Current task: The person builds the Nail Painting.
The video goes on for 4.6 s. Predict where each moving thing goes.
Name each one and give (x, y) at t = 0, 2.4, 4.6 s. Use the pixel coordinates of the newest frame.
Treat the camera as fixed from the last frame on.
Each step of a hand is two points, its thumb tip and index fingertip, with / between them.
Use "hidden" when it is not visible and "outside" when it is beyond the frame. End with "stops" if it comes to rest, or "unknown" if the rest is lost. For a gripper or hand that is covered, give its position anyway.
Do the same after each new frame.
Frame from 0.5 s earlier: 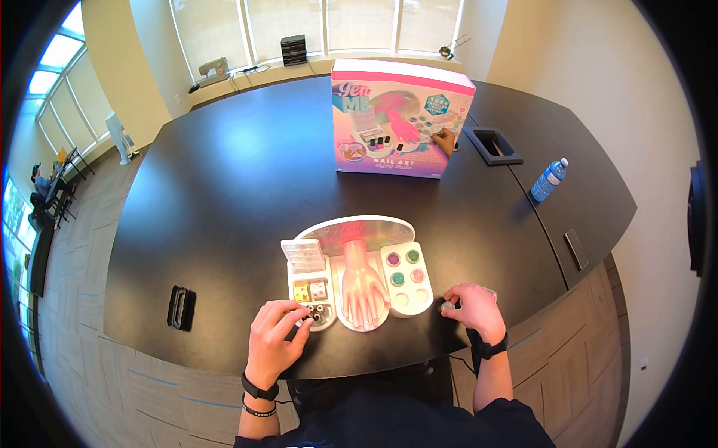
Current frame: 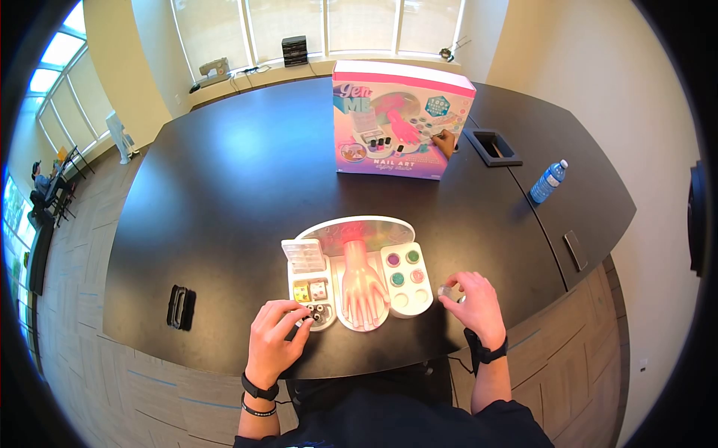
small silver glitter jar: (445, 293) (401, 299) (401, 299)
small white glitter jar: hidden (468, 299) (423, 296)
right hand: (444, 295)/(450, 285) (454, 296)/(457, 280) (421, 301)/(423, 287)

